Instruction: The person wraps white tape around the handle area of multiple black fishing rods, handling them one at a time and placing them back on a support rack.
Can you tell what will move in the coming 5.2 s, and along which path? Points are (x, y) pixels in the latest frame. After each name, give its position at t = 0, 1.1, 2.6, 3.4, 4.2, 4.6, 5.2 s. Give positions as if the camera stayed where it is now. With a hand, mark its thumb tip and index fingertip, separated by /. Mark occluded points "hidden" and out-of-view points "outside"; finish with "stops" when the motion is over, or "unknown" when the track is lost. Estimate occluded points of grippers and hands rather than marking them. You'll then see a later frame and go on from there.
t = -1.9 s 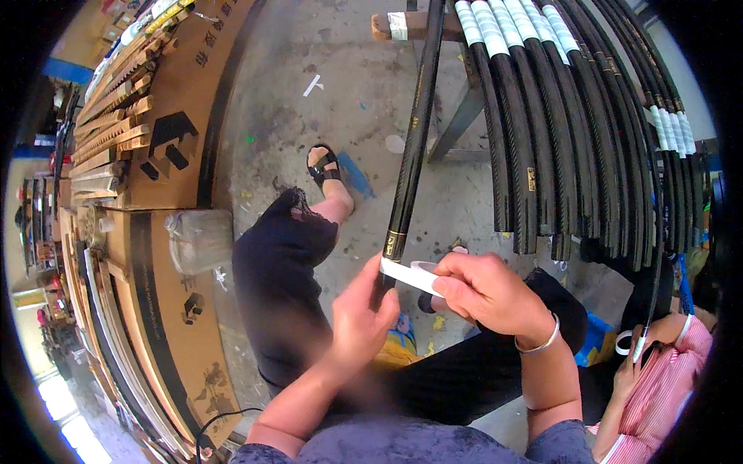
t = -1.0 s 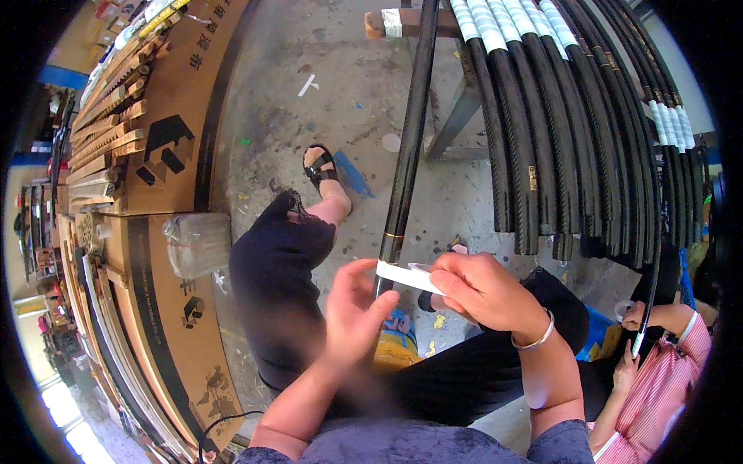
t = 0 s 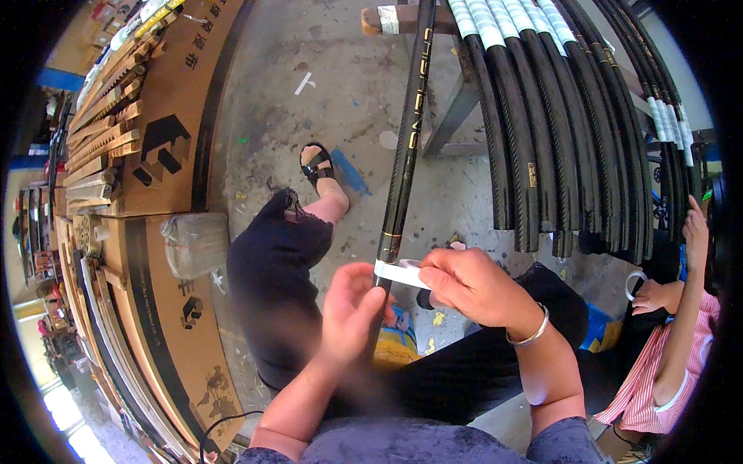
left hand: (382, 288)/(373, 269) (394, 295)/(386, 274) (390, 291)/(383, 284) (382, 292)/(386, 278) (375, 288)/(376, 276) (372, 287)/(375, 276) (393, 306)/(386, 282)
right hand: (424, 273)/(428, 280) (425, 275)/(427, 279) (427, 279)/(429, 282) (416, 280)/(430, 287) (400, 276)/(418, 274) (394, 272)/(413, 276) (391, 263)/(402, 269)

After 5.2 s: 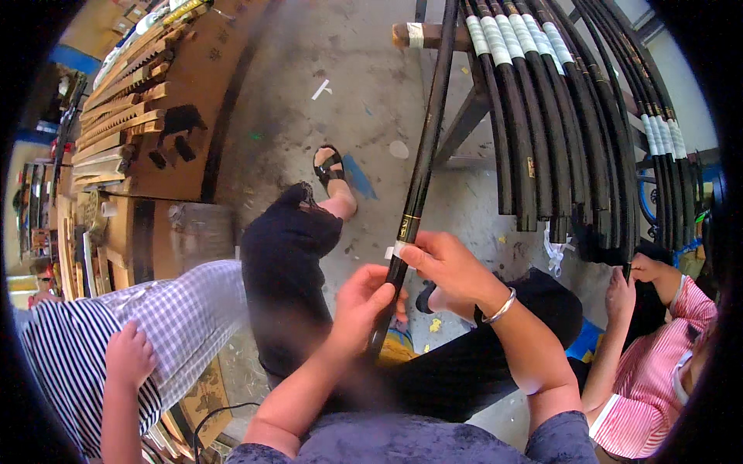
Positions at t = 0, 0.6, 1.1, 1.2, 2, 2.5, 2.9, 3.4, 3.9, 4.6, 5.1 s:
black fishing rod with gold lettering: (423, 169) (418, 175) (409, 179) (412, 178) (411, 181) (420, 174) (416, 182) (418, 184) (423, 183) (416, 185) (417, 183)
left hand: (400, 292)/(394, 270) (399, 291)/(397, 276) (401, 292)/(393, 278) (400, 294)/(393, 277) (406, 299)/(398, 279) (406, 294)/(402, 274) (407, 295)/(401, 276) (407, 299)/(403, 279) stops
right hand: (400, 251)/(409, 261) (402, 254)/(406, 256) (400, 253)/(411, 261) (400, 254)/(408, 261) (398, 259)/(402, 261) (400, 257)/(400, 257) (401, 259)/(401, 261) (401, 264)/(401, 264) (402, 267)/(403, 265) stops

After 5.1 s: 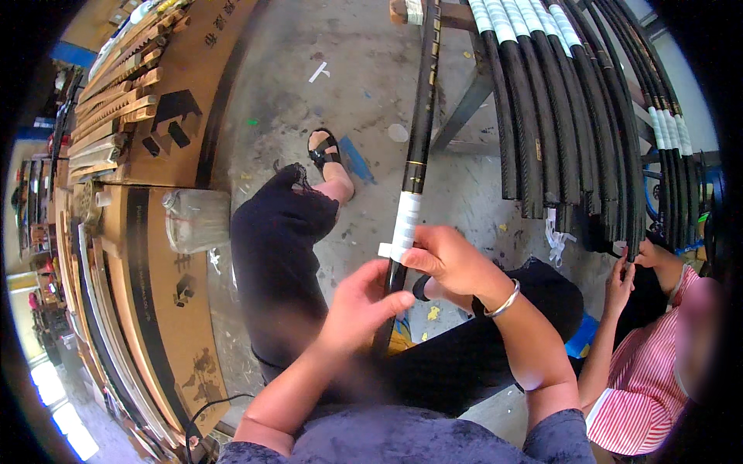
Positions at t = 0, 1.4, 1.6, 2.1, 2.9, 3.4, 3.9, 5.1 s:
black fishing rod with gold lettering: (416, 165) (408, 170) (406, 172) (409, 171) (405, 168) (439, 158) (489, 20) (607, 38)
roll of white tape: hidden (421, 258) (419, 259) (414, 259) (410, 246) (416, 244) (419, 240) (421, 233)
left hand: (407, 290)/(401, 271) (393, 277)/(377, 238) (387, 276)/(377, 240) (405, 287)/(392, 247) (399, 271)/(406, 249) (383, 284)/(426, 235) (482, 104)/(463, 58) (614, 102)/(609, 82)
right hand: (399, 257)/(403, 255) (410, 264)/(429, 264) (404, 263)/(424, 264) (384, 267)/(399, 261) (416, 251)/(423, 250) (412, 251)/(427, 250) (413, 251)/(429, 250) (416, 246)/(430, 241)

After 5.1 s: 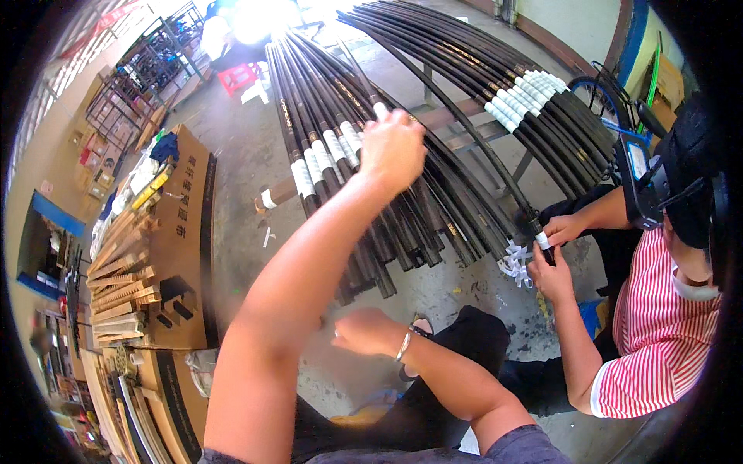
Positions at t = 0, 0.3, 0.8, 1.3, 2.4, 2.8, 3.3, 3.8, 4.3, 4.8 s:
black fishing rod with gold lettering: (381, 113) (390, 114) (388, 111) (353, 106) (321, 155) stops
roll of white tape: (338, 334) (339, 334) (340, 334) (339, 332) hidden hidden (345, 334) (354, 337) (353, 321) (328, 329)
black fishing rod with gold lettering: hidden hidden hidden hidden (392, 135) (363, 126) (317, 144) (268, 247) (296, 267) (300, 307)
left hand: (421, 154)/(408, 143) (457, 184)/(444, 175) (423, 190)/(435, 179) (415, 207)/(423, 190) (471, 254)/(474, 238) (454, 244)/(445, 190) (386, 230)/(386, 206) (342, 404)/(316, 380) (341, 425)/(322, 401) (325, 424)/(298, 394)
right hand: (335, 344)/(350, 337) (336, 343)/(352, 336) (339, 342)/(353, 335) (336, 345)/(351, 337) (348, 324)/(346, 322) (349, 321)/(344, 317) (354, 314)/(346, 307) (348, 346)/(364, 338) (346, 328)/(363, 321) (335, 343)/(326, 330)

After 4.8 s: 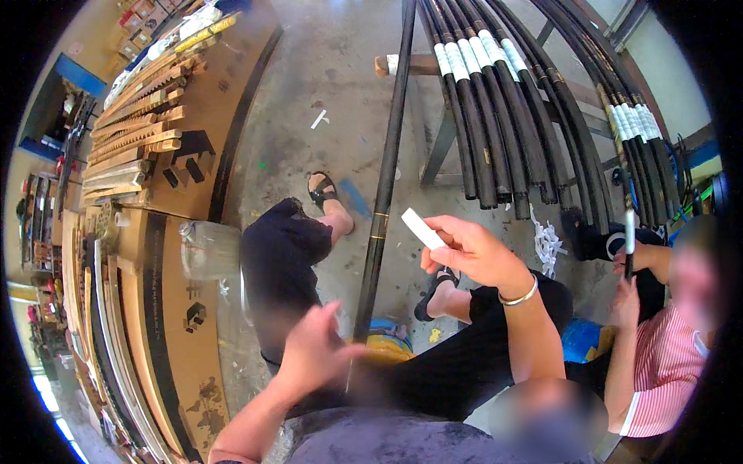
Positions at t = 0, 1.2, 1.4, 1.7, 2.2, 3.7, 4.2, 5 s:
roll of white tape: (426, 232) (405, 245) (400, 247) (391, 249) stops
black fishing rod with gold lettering: (383, 197) (385, 188) (389, 188) (395, 186) (397, 183) (396, 181) stops
left hand: (362, 350)/(339, 305) (381, 274)/(360, 234) (386, 279)/(364, 241) (386, 281)/(376, 251) (384, 282)/(384, 248) (382, 283)/(381, 247) (383, 282)/(381, 245) (379, 281)/(373, 245)
right hand: (432, 252)/(419, 233) (414, 250)/(409, 248) (403, 246)/(401, 250) (390, 247)/(395, 255) stops

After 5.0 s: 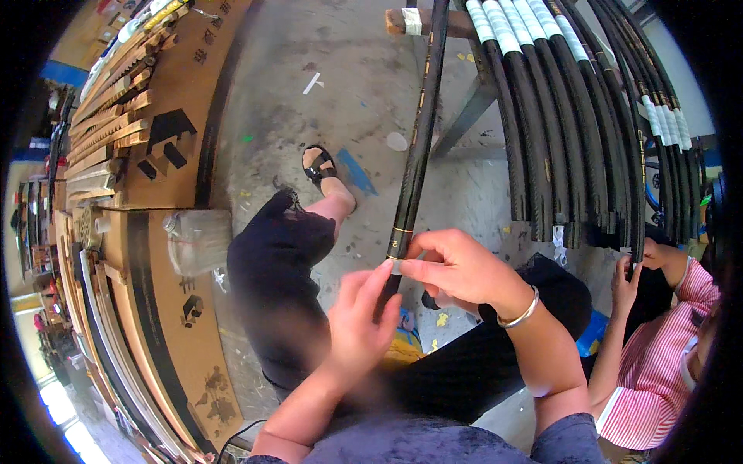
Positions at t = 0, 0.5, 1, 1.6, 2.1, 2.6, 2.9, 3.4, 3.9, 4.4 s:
roll of white tape: (413, 268) (411, 265) (430, 264) (437, 285) (433, 283) (430, 281) (431, 281) (428, 279) stops
left hand: (392, 298)/(387, 261) (392, 295)/(384, 259) (391, 294)/(380, 257) (384, 295)/(374, 259) (379, 297)/(368, 260) (391, 300)/(373, 281) (394, 296)/(380, 286) (386, 296)/(379, 290) (382, 295)/(382, 291) (379, 290)/(384, 290)
right hand: (402, 268)/(409, 271) (397, 264)/(405, 268) (429, 277)/(419, 261) (447, 288)/(450, 300) (442, 284)/(445, 297) (440, 285)/(444, 294) (440, 284)/(442, 292) (436, 283)/(439, 291) (433, 283)/(438, 290) (429, 283)/(438, 289)

